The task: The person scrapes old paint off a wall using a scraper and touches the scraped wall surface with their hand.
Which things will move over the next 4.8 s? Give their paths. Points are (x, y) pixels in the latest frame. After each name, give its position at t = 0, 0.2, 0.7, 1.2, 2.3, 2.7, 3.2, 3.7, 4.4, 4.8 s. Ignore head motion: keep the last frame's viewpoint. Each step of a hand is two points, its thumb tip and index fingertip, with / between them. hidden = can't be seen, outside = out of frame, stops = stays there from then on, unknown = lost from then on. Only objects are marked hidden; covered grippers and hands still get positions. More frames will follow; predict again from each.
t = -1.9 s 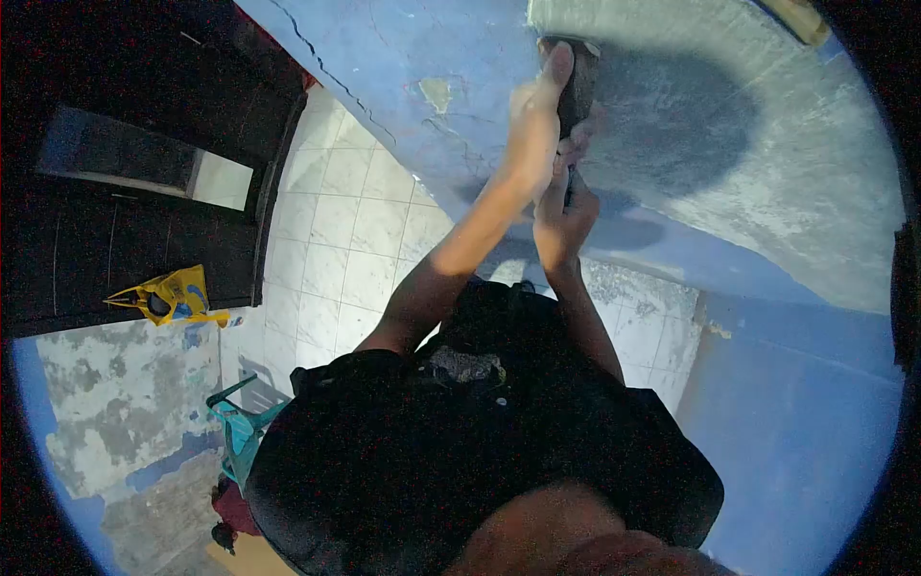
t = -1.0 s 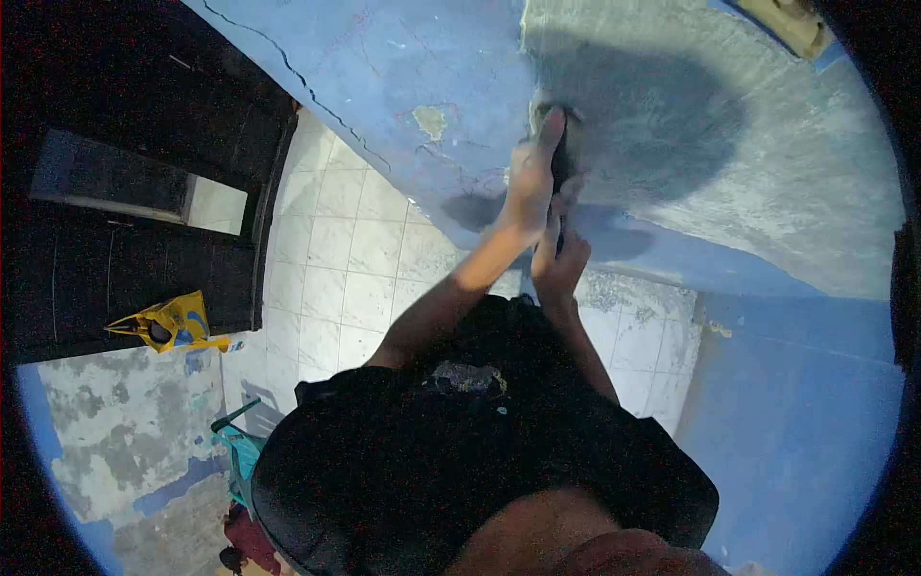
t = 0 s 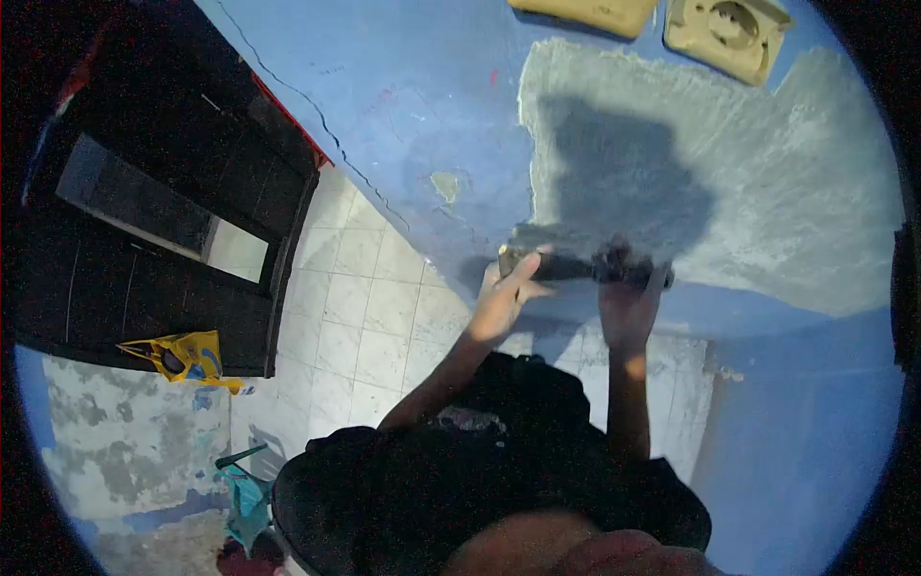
metal paint scraper with black handle: (578, 268) (634, 263) (610, 213) (625, 223) (565, 217) (562, 216) (562, 218) (560, 214) (546, 295) (620, 348)
left hand: (533, 259)/(545, 252) (500, 247)/(521, 238) (411, 209)/(439, 218) (491, 223)/(513, 227) (547, 174)/(578, 216) (550, 155)/(577, 204) (553, 155)/(575, 207) (554, 160)/(574, 198) (499, 220)/(511, 221) (586, 235)/(558, 181)
right hand: (664, 254)/(636, 256) (766, 291)/(726, 310) (699, 240)/(659, 259) (722, 270)/(681, 299) (559, 265)/(554, 281) (550, 268)/(544, 285) (547, 265)/(540, 279) (545, 259)/(538, 265) (558, 333)/(564, 330) (609, 372)/(614, 374)

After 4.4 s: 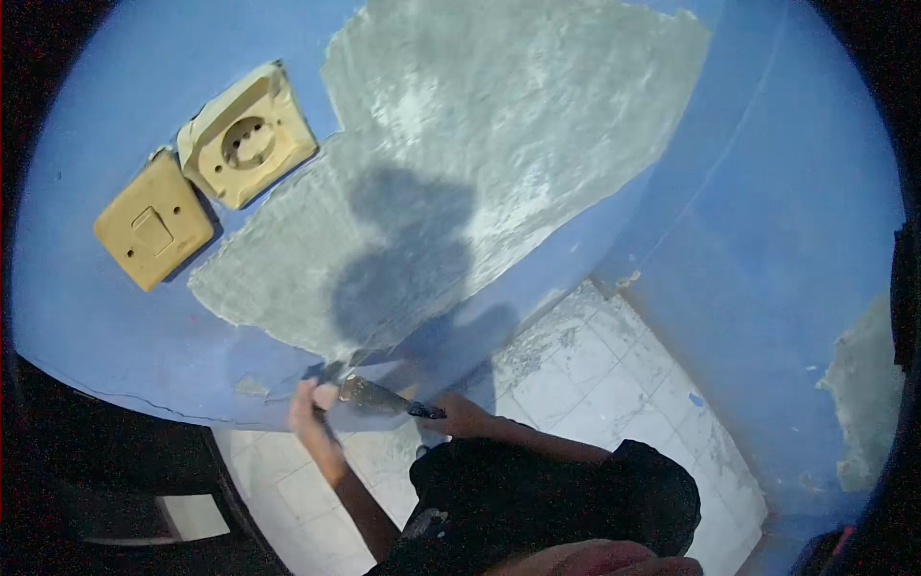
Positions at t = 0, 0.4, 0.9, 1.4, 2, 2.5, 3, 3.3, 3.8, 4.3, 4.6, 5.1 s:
metal paint scraper with black handle: (391, 402) (498, 374) (614, 461) (648, 396) (682, 167) (707, 99) (710, 89) (713, 90) (710, 93) (705, 95) (705, 96) (708, 89)
left hand: (302, 387)/(312, 378) (357, 352)/(304, 335) (418, 482)/(414, 483) (489, 455)/(486, 459) (616, 235)/(611, 240) (698, 88)/(697, 99) (713, 74)/(708, 81) (712, 71)/(710, 80) (712, 74)/(709, 85) (708, 77)/(705, 86) (705, 79)/(704, 89) (710, 71)/(709, 81)
right hand: (423, 421)/(431, 411) (506, 399)/(513, 394) (607, 469)/(613, 474) (645, 389)/(648, 393) (686, 182)/(682, 178) (710, 114)/(711, 109) (712, 106)/(714, 99) (715, 106)/(716, 99) (710, 110)/(711, 103) (705, 113)/(705, 106) (706, 115)/(707, 106) (708, 107)/(709, 99)

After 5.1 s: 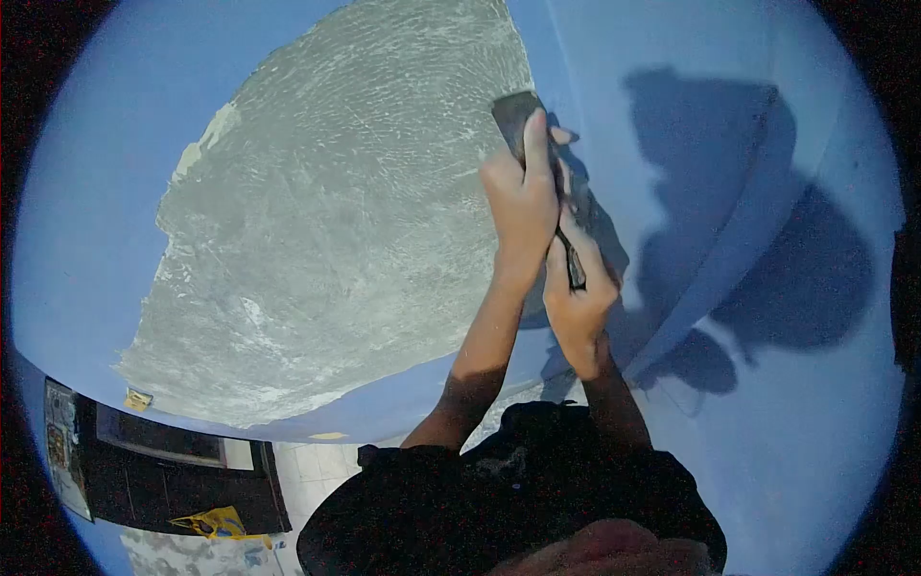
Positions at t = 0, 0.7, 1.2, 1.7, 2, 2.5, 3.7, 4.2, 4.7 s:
metal paint scraper with black handle: (553, 184) (547, 138) (546, 152) (548, 118) (555, 116) (555, 142) (555, 133) (560, 143) (562, 126)
left hand: (541, 118)/(568, 146) (534, 66)/(564, 103) (527, 80)/(555, 112) (520, 38)/(556, 71) (528, 51)/(557, 83) (525, 59)/(561, 95) (526, 60)/(556, 95) (532, 67)/(565, 102) (541, 39)/(568, 75)
right hand: (559, 242)/(564, 214) (558, 208)/(562, 178) (560, 210)/(560, 181) (560, 182)/(564, 148) (563, 185)/(567, 151) (565, 201)/(570, 169) (573, 186)/(572, 155) (572, 198)/(575, 172) (564, 187)/(569, 164)

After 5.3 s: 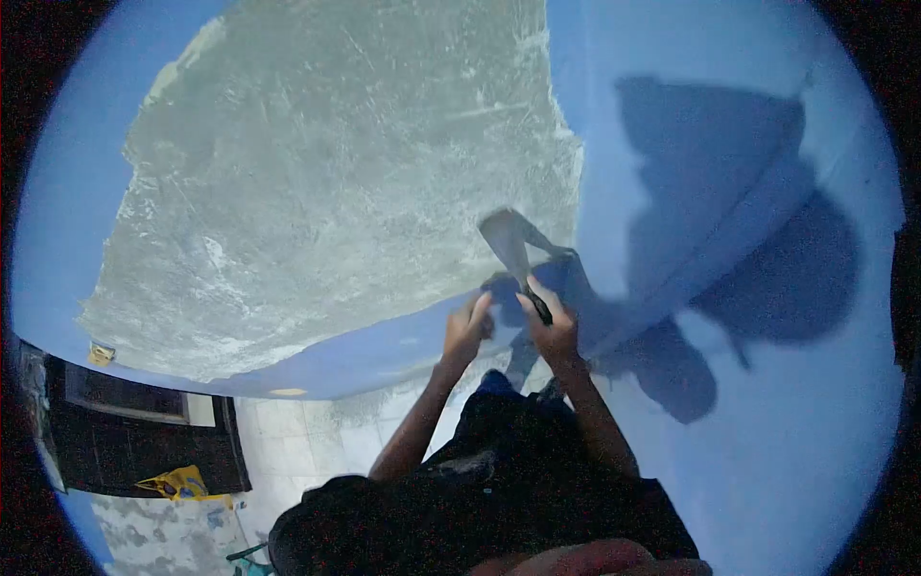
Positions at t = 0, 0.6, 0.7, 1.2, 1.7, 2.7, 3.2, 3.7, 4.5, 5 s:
metal paint scraper with black handle: (518, 266) (536, 336) (486, 352) (506, 420) (399, 424) (180, 393) (154, 380) stops
left hand: (484, 297)/(492, 304) (415, 462)/(422, 463) (403, 464)/(409, 462) (394, 512)/(401, 515) (301, 453)/(311, 454) (204, 425)/(213, 421) (145, 388)/(153, 378) (135, 380)/(149, 386) stops
right hand: (529, 300)/(534, 274) (528, 363)/(531, 370) (479, 364)/(482, 374) (507, 430)/(506, 427) (403, 400)/(408, 402) (184, 407)/(189, 403) (160, 397)/(166, 402) stops

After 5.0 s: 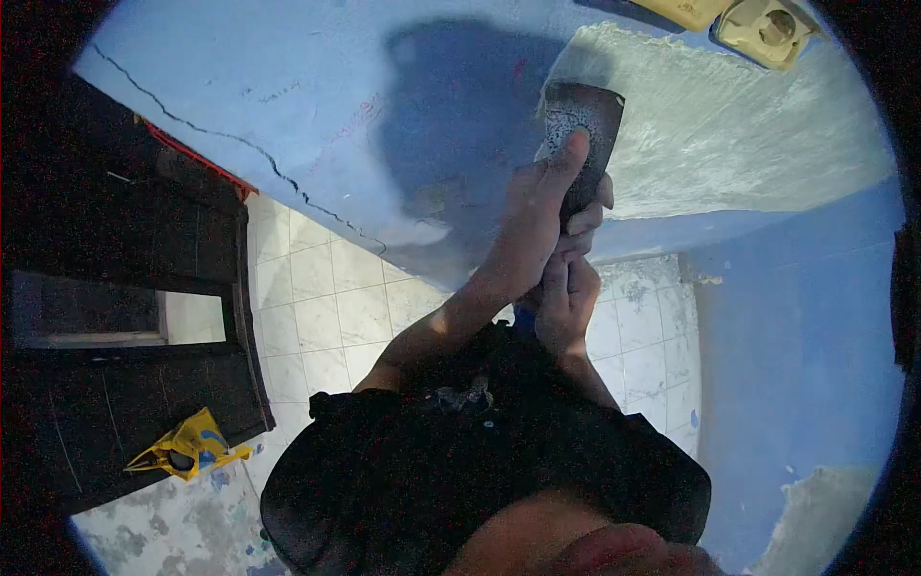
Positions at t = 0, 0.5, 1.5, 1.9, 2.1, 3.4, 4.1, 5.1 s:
metal paint scraper with black handle: (578, 180) (604, 138) (581, 180) (592, 168) (583, 177) (576, 181) (595, 156) (601, 152)
left hand: (574, 132)/(598, 204) (610, 59)/(645, 156) (586, 115)/(616, 169) (599, 102)/(617, 167) (597, 118)/(608, 179) (599, 97)/(607, 158) (617, 89)/(614, 160) (618, 83)/(622, 155)
right hand: (556, 249)/(540, 264) (568, 212)/(542, 236) (567, 248)/(543, 272) (579, 245)/(547, 267) (566, 249)/(536, 264) (559, 241)/(525, 254) (572, 222)/(534, 239) (589, 228)/(548, 253)

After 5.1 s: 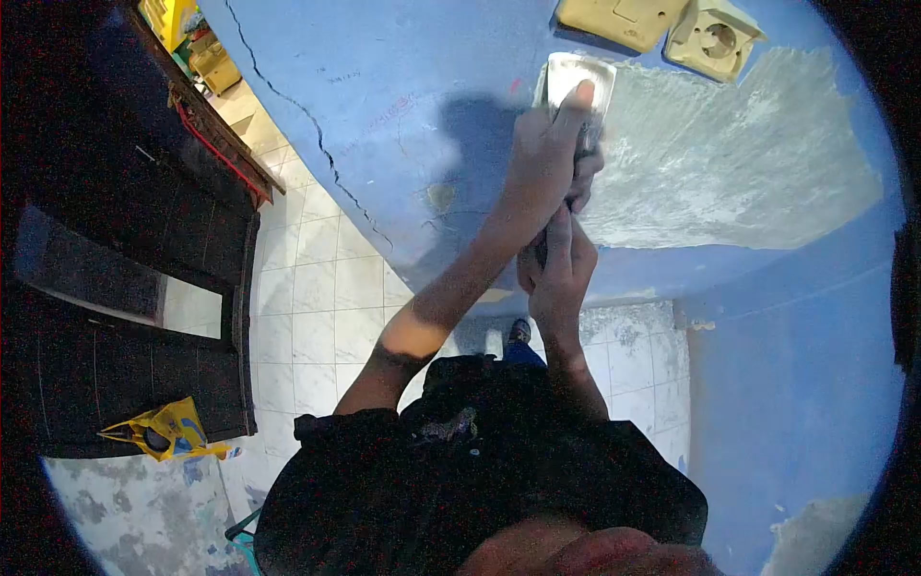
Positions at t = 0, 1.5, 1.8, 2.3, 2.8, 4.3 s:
left hand: (582, 92)/(591, 151) (576, 101)/(589, 160) (578, 103)/(590, 159) (581, 92)/(592, 151) (579, 88)/(592, 147) (544, 97)/(584, 169)
right hand: (566, 213)/(532, 236) (554, 217)/(525, 237) (558, 216)/(526, 235) (557, 215)/(525, 228) (559, 211)/(525, 227) (542, 222)/(519, 233)

